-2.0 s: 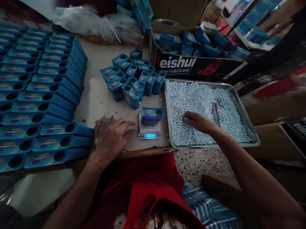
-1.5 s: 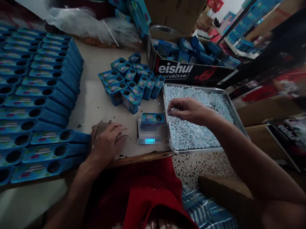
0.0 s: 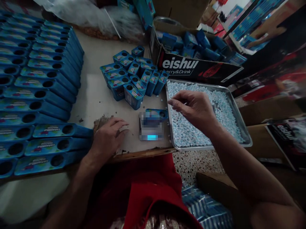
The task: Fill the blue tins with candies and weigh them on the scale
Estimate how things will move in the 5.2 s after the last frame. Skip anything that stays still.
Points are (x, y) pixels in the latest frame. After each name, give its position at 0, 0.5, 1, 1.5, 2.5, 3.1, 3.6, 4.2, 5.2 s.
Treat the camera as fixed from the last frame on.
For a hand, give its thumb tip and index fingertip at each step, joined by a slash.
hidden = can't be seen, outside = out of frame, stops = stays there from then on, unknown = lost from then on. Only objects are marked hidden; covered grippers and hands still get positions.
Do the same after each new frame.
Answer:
blue candy tin: (155, 116) (155, 116) (155, 116) (157, 117) (155, 117) (86, 109) (87, 127) (67, 119) (67, 119)
blue candy tin: (133, 95) (133, 95) (133, 95) (133, 95) (133, 95) (134, 97) (134, 101) (155, 119) (155, 119)
left hand: (127, 129)/(129, 124) (132, 125)/(132, 122) (151, 113)/(150, 109) (160, 109)/(159, 108) (161, 120)/(160, 114) (86, 112)/(97, 100) (86, 132)/(95, 114) (105, 138)/(111, 124) (132, 129)/(136, 120)
right hand: (171, 103)/(172, 106) (184, 125)/(181, 122) (188, 121)/(189, 121) (174, 115)/(171, 115) (188, 106)/(185, 112) (141, 92)/(135, 92) (140, 100)/(137, 96) (175, 117)/(179, 115) (189, 126)/(187, 125)

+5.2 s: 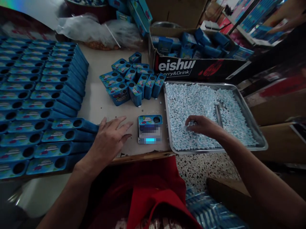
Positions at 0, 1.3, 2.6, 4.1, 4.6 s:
blue candy tin: (150, 123) (150, 123) (155, 120) (172, 113) (152, 116)
left hand: (128, 133)/(132, 123) (126, 132)/(126, 120) (154, 123)/(154, 114) (164, 112)/(168, 108) (155, 122)/(147, 111)
right hand: (188, 128)/(187, 127) (161, 113)/(165, 114) (187, 108)/(185, 112) (186, 109)/(180, 113) (183, 116)/(180, 115)

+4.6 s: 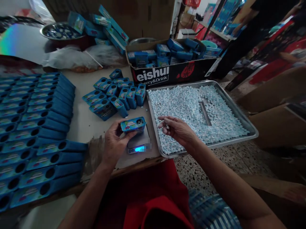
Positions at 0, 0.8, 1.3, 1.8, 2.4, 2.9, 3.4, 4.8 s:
blue candy tin: (133, 125) (131, 135) (131, 135) (123, 129) (67, 135) (75, 143) (65, 137) (65, 137)
blue candy tin: (119, 106) (119, 106) (119, 106) (119, 106) (115, 111) (133, 134) stops
left hand: (137, 130)/(129, 122) (95, 145)/(84, 132) (106, 145)/(97, 133) (128, 134)/(126, 123) (66, 137)/(75, 124) (76, 147)/(84, 139) (106, 158)/(114, 150) (110, 151)/(115, 141)
right hand: (163, 120)/(161, 119) (168, 121)/(164, 116) (152, 114)/(153, 106) (138, 103)/(135, 101) (121, 108)/(119, 106) (137, 136)/(143, 136) (170, 131)/(164, 119) (144, 130)/(137, 131)

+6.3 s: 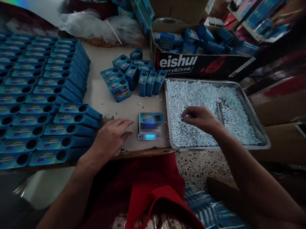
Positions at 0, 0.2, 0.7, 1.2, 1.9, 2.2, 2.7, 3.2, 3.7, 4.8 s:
left hand: (129, 131)/(132, 122) (130, 130)/(133, 120) (123, 130)/(126, 121) (120, 131)/(125, 122) (131, 131)/(133, 121) (133, 129)/(135, 116) (129, 131)/(131, 120) (127, 129)/(128, 117) (148, 126)/(154, 109) (144, 122)/(150, 115)
right hand: (181, 120)/(181, 120) (172, 119)/(172, 120) (161, 118)/(152, 119) (178, 118)/(175, 113) (186, 120)/(184, 118) (180, 116)/(180, 113) (158, 119)/(157, 118) (193, 112)/(195, 110) (184, 127)/(182, 124) (170, 115)/(166, 112)

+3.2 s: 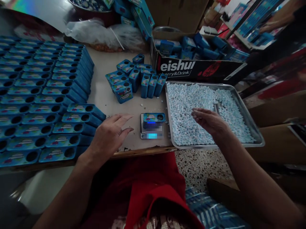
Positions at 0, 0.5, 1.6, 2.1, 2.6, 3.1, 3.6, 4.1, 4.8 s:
blue candy tin: (154, 119) (155, 119) (152, 119) (94, 101) hidden hidden hidden hidden hidden
blue candy tin: (123, 92) (123, 92) (123, 92) (123, 91) (136, 99) (154, 117) stops
left hand: (132, 127)/(133, 116) (152, 124)/(158, 108) (148, 120)/(154, 114) (97, 94)/(98, 92) (100, 131)/(109, 121) (121, 139)/(127, 133) (127, 134)/(134, 130) (130, 132)/(133, 124) (148, 124)/(144, 112)
right hand: (194, 112)/(195, 110) (185, 126)/(183, 124) (172, 114)/(169, 111) (132, 90)/(129, 85) (140, 98)/(143, 100) (180, 119)/(181, 111) (180, 122)/(177, 120) (188, 120)/(187, 119) (181, 116)/(182, 117)

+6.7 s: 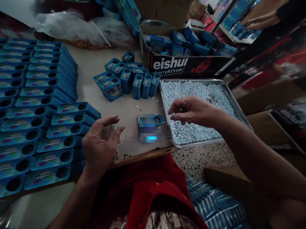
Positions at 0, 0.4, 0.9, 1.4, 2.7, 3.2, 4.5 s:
blue candy tin: (151, 122) (151, 122) (151, 122) (151, 122) (73, 89) (88, 112) (75, 99)
blue candy tin: (146, 85) (146, 85) (146, 85) (146, 85) (146, 87) (148, 106) (153, 122)
left hand: (122, 129)/(115, 117) (117, 131)/(110, 118) (142, 129)/(134, 113) (144, 128)/(138, 111) (85, 85)/(76, 80) (95, 106)/(99, 101) (135, 110)/(136, 110)
right hand: (172, 118)/(171, 117) (168, 116)/(163, 116) (173, 115)/(171, 116) (176, 113)/(174, 111) (152, 86)/(148, 81) (153, 105)/(157, 107) (156, 101)/(153, 103)

